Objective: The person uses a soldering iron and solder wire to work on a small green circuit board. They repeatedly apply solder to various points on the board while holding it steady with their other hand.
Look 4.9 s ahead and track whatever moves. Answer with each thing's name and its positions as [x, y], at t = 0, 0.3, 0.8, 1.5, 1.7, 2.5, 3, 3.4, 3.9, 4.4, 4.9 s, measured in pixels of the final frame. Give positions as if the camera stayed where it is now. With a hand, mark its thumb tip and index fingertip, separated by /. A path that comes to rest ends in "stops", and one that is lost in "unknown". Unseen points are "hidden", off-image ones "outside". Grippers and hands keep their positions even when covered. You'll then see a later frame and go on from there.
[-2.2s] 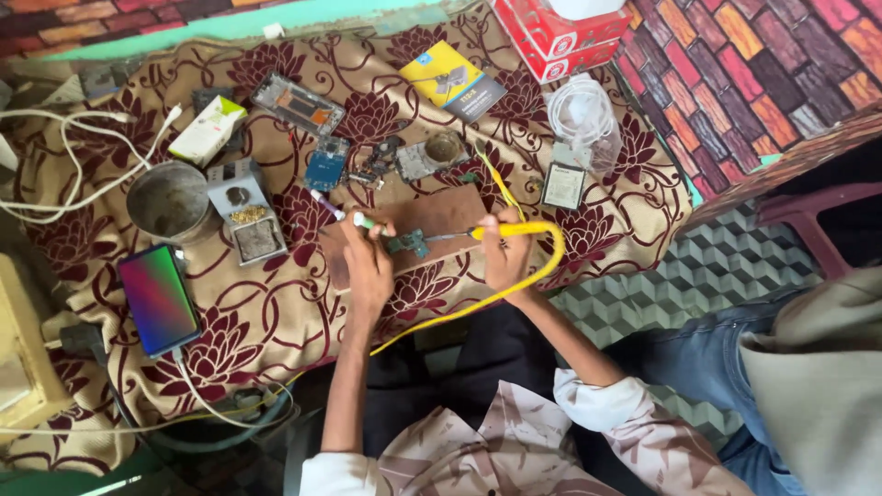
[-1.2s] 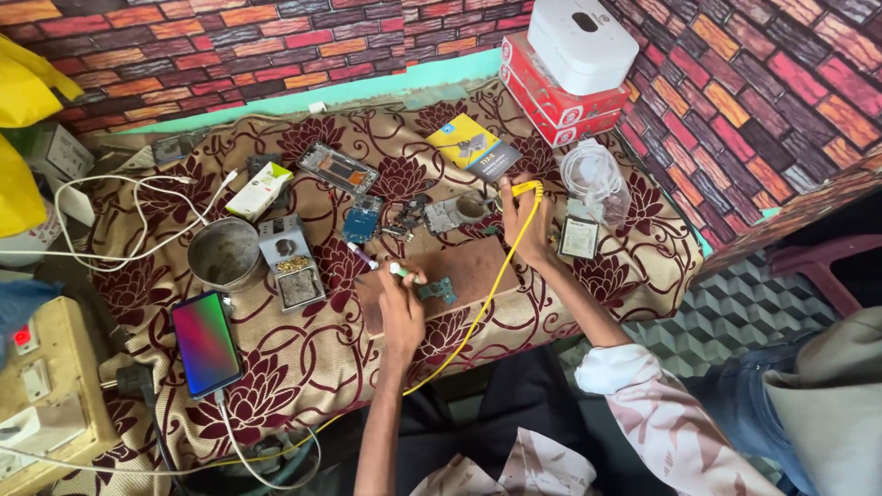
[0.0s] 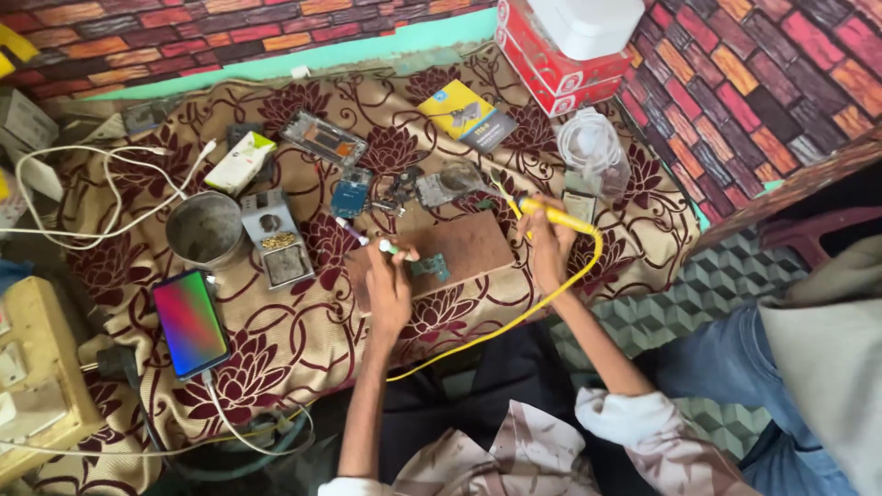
yellow soldering iron: [532, 207] [528, 246] [517, 263] [515, 279] [516, 284] [511, 279] [510, 279] stops
green screwdriver with white cap: [394, 251] [388, 247] [391, 265] [384, 278] stops
left hand: [394, 251]/[395, 240] [387, 251]/[389, 237] [390, 269]/[392, 249] [386, 283]/[386, 263] [386, 282]/[386, 266] stops
right hand: [541, 203]/[533, 194] [552, 229]/[529, 233] [540, 248]/[523, 251] [536, 268]/[520, 273] [537, 271]/[523, 277] [534, 272]/[517, 273] [532, 268]/[516, 271] [531, 270]/[515, 272] [528, 269]/[512, 272] [528, 270]/[515, 272] [520, 270]/[510, 275]

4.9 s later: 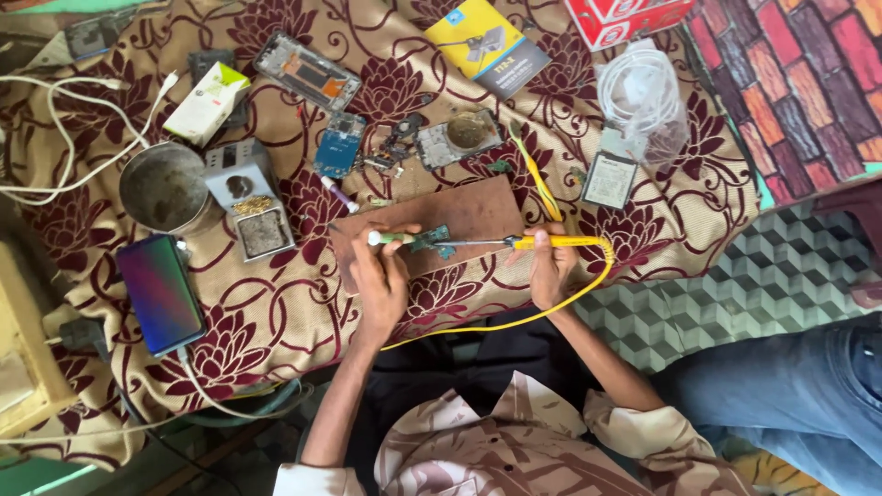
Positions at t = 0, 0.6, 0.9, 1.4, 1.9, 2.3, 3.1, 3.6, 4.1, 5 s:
green screwdriver with white cap: [387, 238] [383, 241] [382, 238] [393, 235] [393, 240] [393, 241] [383, 245] [367, 238] [363, 237] [386, 235]
left hand: [385, 242]/[388, 230] [385, 244]/[383, 234] [384, 242]/[381, 233] [387, 242]/[390, 227] [388, 245]/[389, 234] [386, 247]/[389, 234] [386, 245]/[383, 236] [363, 240]/[365, 229] [362, 237]/[361, 225] [388, 233]/[386, 224]
right hand: [540, 233]/[527, 237] [533, 235]/[521, 238] [533, 230]/[518, 233] [552, 232]/[533, 232] [549, 235]/[533, 236] [549, 236]/[531, 238] [554, 232]/[536, 236] stops

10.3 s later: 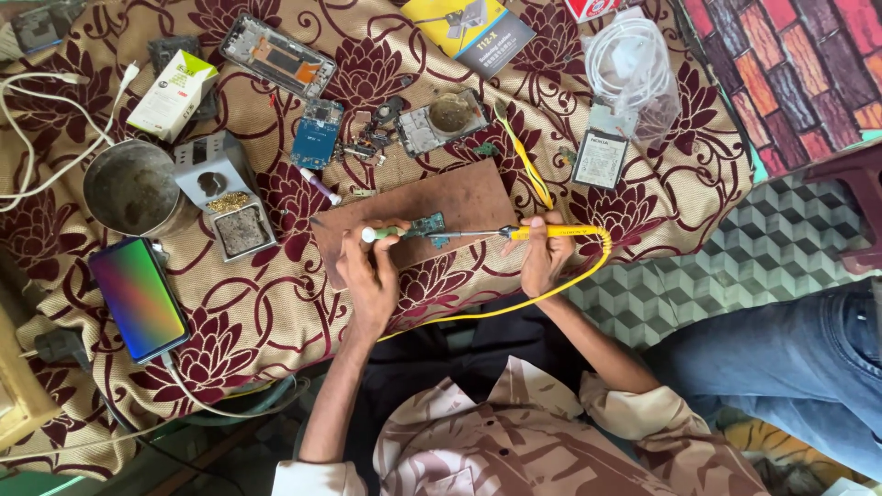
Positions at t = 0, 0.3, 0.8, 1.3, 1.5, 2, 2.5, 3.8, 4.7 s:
yellow soldering iron: [515, 233] [517, 227] [480, 214] [461, 198] [450, 206] [497, 222] [503, 219] stops
green screwdriver with white cap: [382, 233] [384, 229] [388, 219] [386, 212] [383, 210] [389, 208] [393, 204] stops
small green circuit board: [429, 227] [430, 223] [431, 221] [431, 219] [425, 220] [430, 214] stops
left hand: [381, 230]/[383, 225] [381, 226]/[384, 222] [388, 223]/[386, 213] [386, 212]/[384, 203] [383, 216]/[381, 207] [389, 212]/[390, 203] [389, 207]/[391, 198] stops
right hand: [536, 221]/[524, 230] [533, 214]/[524, 223] [482, 206]/[494, 214] [435, 199]/[450, 182] [426, 207]/[447, 201] [499, 213]/[504, 212] [514, 211]/[516, 208] stops

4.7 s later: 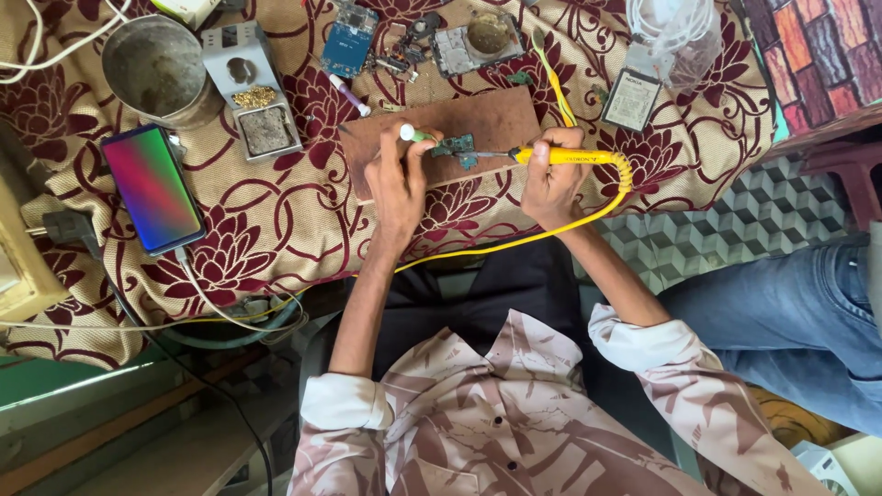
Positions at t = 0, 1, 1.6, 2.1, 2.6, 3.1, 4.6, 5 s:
yellow soldering iron: [525, 156] [511, 127] [507, 119] [515, 126] [506, 161] [522, 143] [552, 49] [534, 32]
green screwdriver with white cap: [418, 136] [414, 136] [425, 147] [426, 154] [426, 165] [428, 159] [426, 150] [422, 147]
left hand: [414, 136]/[414, 127] [415, 138]/[417, 129] [427, 147]/[432, 143] [425, 155]/[435, 150] [422, 167]/[430, 163] [426, 156]/[434, 156] [422, 153]/[432, 152] [420, 148]/[429, 147]
right hand: [539, 144]/[542, 144] [491, 115]/[502, 125] [485, 106]/[504, 127] [493, 112]/[511, 137] [487, 140]/[505, 166] [524, 125]/[537, 150] [538, 33]/[553, 61] [521, 17]/[529, 39]

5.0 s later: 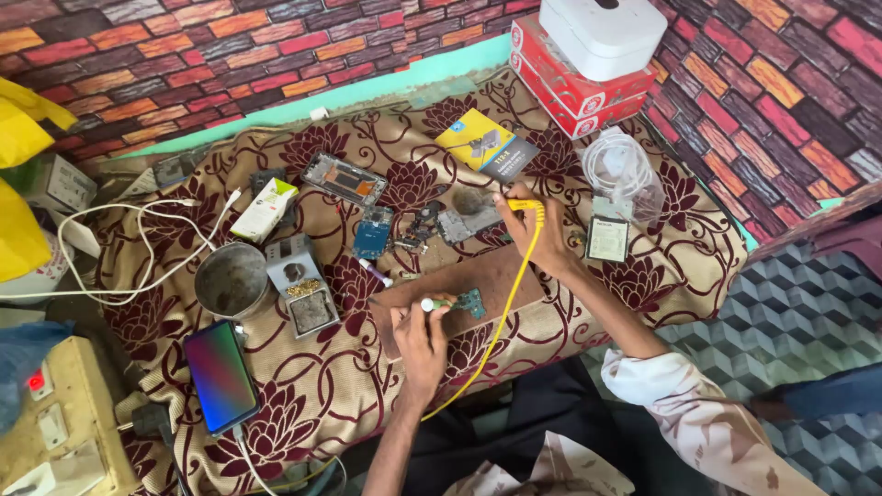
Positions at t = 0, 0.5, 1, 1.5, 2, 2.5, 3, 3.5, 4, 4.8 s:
yellow soldering iron: [511, 205] [509, 208] [511, 201] [572, 260] [545, 305] [544, 315] [542, 315] [540, 315] [540, 317] [529, 317]
green screwdriver with white cap: [437, 304] [434, 302] [436, 300] [429, 305] [420, 315] [422, 322] [424, 320] [420, 318] [425, 317] [434, 316]
left hand: [436, 305]/[443, 303] [434, 304]/[442, 302] [437, 301]/[444, 300] [429, 308]/[437, 302] [424, 318]/[429, 311] [426, 318]/[429, 318] [427, 319]/[430, 316] [425, 316]/[428, 313] [429, 316]/[432, 315] [437, 317]/[441, 315]
right hand: [499, 197]/[509, 210] [496, 201]/[507, 211] [497, 193]/[501, 199] [593, 257]/[576, 252] [565, 303]/[550, 299] [559, 307]/[545, 308] [556, 308]/[542, 309] [554, 309]/[539, 309] [551, 309]/[542, 311] [526, 312]/[535, 318]

